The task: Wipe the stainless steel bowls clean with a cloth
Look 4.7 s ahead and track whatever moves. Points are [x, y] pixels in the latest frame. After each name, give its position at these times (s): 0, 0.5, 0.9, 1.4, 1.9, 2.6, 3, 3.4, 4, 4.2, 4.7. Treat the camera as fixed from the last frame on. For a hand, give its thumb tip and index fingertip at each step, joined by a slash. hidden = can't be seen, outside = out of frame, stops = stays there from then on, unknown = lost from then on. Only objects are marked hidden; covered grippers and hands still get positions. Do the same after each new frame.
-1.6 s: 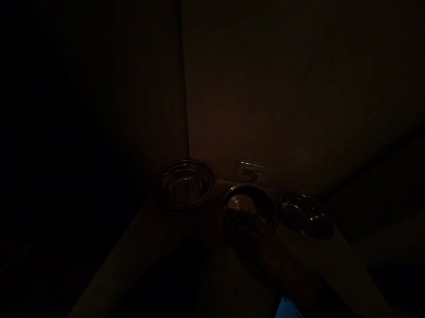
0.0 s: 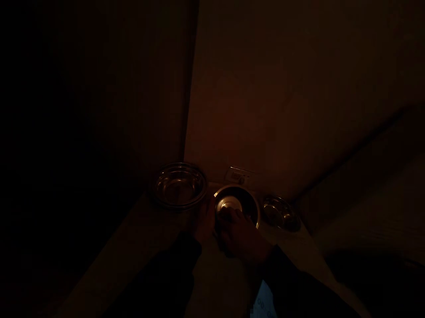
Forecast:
dark cloth: [224, 226] [229, 209] [225, 225] [230, 211] [226, 219] [222, 218] [223, 216] [223, 230] [222, 229] [222, 228] [231, 211]
right hand: [220, 230]/[214, 217] [225, 209]/[225, 197] [221, 230]/[214, 223] [226, 212]/[225, 202] [225, 221]/[220, 210] [222, 222]/[216, 210] [221, 216]/[215, 206] [223, 232]/[217, 230] [222, 229]/[216, 225] [225, 234]/[219, 229] [229, 210]/[228, 196]

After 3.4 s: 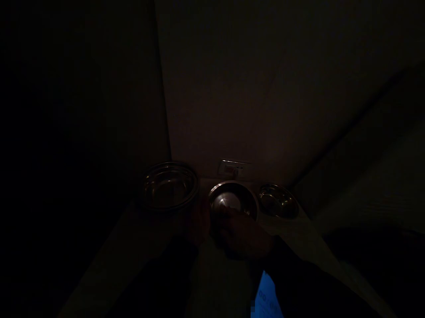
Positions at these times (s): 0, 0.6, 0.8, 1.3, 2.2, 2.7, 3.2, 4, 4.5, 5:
stainless steel bowl: [233, 208] [230, 207] [231, 207] [232, 208] [231, 209] [231, 209] [230, 206] [227, 207] [222, 202] [225, 213]
dark cloth: [220, 227] [218, 226] [219, 225] [226, 205] [218, 215] [224, 220] [218, 212] [214, 210] [212, 218] [219, 232]
left hand: [205, 198]/[211, 198] [204, 195]/[210, 197] [204, 195]/[212, 197] [206, 194]/[214, 197] [204, 193]/[212, 200] [205, 192]/[213, 196] [204, 192]/[212, 198] [203, 196]/[209, 197] [195, 197]/[202, 193] unknown
right hand: [219, 229]/[213, 228] [218, 226]/[212, 223] [221, 230]/[215, 226] [224, 205]/[222, 191] [218, 222]/[207, 213] [231, 230]/[220, 212] [220, 214]/[209, 206] [214, 212]/[206, 207] [213, 229]/[200, 218] [216, 246]/[204, 231]

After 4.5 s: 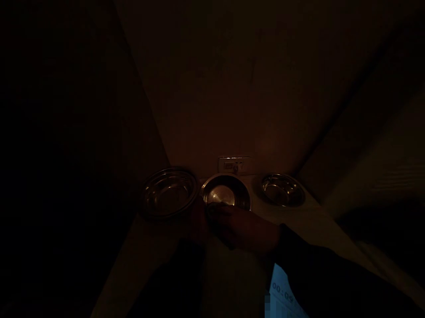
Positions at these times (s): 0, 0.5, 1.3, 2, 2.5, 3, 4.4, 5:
stainless steel bowl: [226, 200] [229, 210] [236, 232] [236, 217] [236, 218] [241, 224] stops
dark cloth: [216, 217] [224, 231] [224, 235] [227, 220] [227, 215] [238, 230] hidden [226, 233]
right hand: [217, 228]/[203, 219] [223, 245]/[210, 231] [225, 244]/[219, 248] [226, 225]/[220, 225] [229, 216]/[224, 216] [240, 240]/[237, 243] unknown

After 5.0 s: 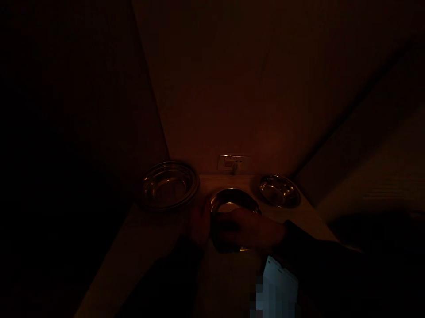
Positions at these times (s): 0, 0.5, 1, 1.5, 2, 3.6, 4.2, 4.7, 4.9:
stainless steel bowl: [235, 220] [236, 220] [240, 232] [238, 218] [240, 221] [243, 219] [236, 222] stops
dark cloth: [222, 230] [221, 241] [229, 253] [220, 232] [240, 245] [224, 233] [227, 245] [215, 240] [229, 247]
left hand: [209, 200]/[214, 195] [211, 199]/[216, 195] [219, 200]/[225, 199] [214, 202]/[215, 196] [216, 200]/[219, 194] [217, 201]/[220, 195] [212, 200]/[218, 196] stops
right hand: [223, 236]/[215, 232] [219, 251]/[208, 234] [229, 272]/[214, 251] [218, 238]/[209, 216] [242, 262]/[232, 252] [220, 237]/[219, 230] [226, 257]/[219, 245] [211, 242]/[207, 229] [228, 258]/[221, 248]

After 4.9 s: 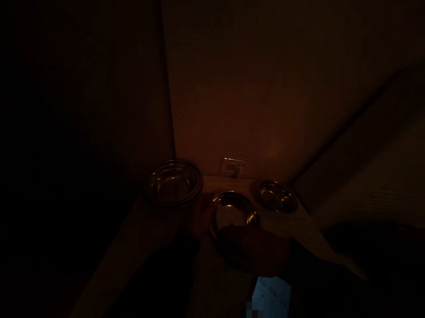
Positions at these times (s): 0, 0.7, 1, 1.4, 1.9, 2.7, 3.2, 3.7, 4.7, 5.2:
dark cloth: [228, 243] [224, 230] [227, 226] [225, 226] [237, 232] [228, 246] [218, 230] [234, 235] [232, 238] [220, 243]
right hand: [228, 253]/[221, 244] [217, 229]/[211, 227] [227, 224]/[223, 218] [219, 225]/[209, 220] [239, 222]/[231, 218] [225, 257]/[215, 249] [216, 234]/[211, 223] [230, 246]/[221, 236] [231, 245]/[225, 236] [219, 251]/[215, 238]

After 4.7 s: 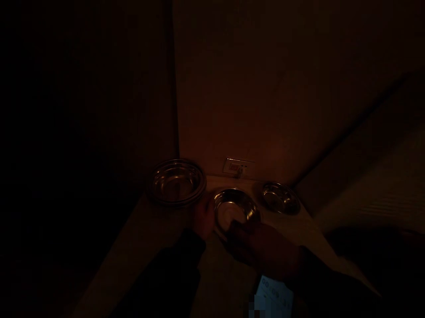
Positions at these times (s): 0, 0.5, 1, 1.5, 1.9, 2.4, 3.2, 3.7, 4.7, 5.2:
stainless steel bowl: [236, 216] [234, 222] [237, 224] [237, 228] [236, 227] [241, 219] [236, 223] [235, 225] [241, 219] [234, 221]
dark cloth: [235, 238] [223, 243] [221, 243] [230, 248] [233, 249] [227, 245] [218, 239] [226, 246] [230, 237] [235, 243]
left hand: [214, 197]/[218, 191] [215, 199]/[220, 194] [217, 199]/[222, 196] [218, 199]/[223, 196] [218, 198]/[222, 196] [220, 202]/[223, 193] [215, 199]/[219, 195] [216, 199]/[221, 196] [222, 203]/[221, 195] [214, 198]/[218, 195]
right hand: [234, 245]/[228, 236] [223, 250]/[218, 237] [220, 254]/[213, 240] [228, 263]/[222, 253] [233, 264]/[222, 250] unknown

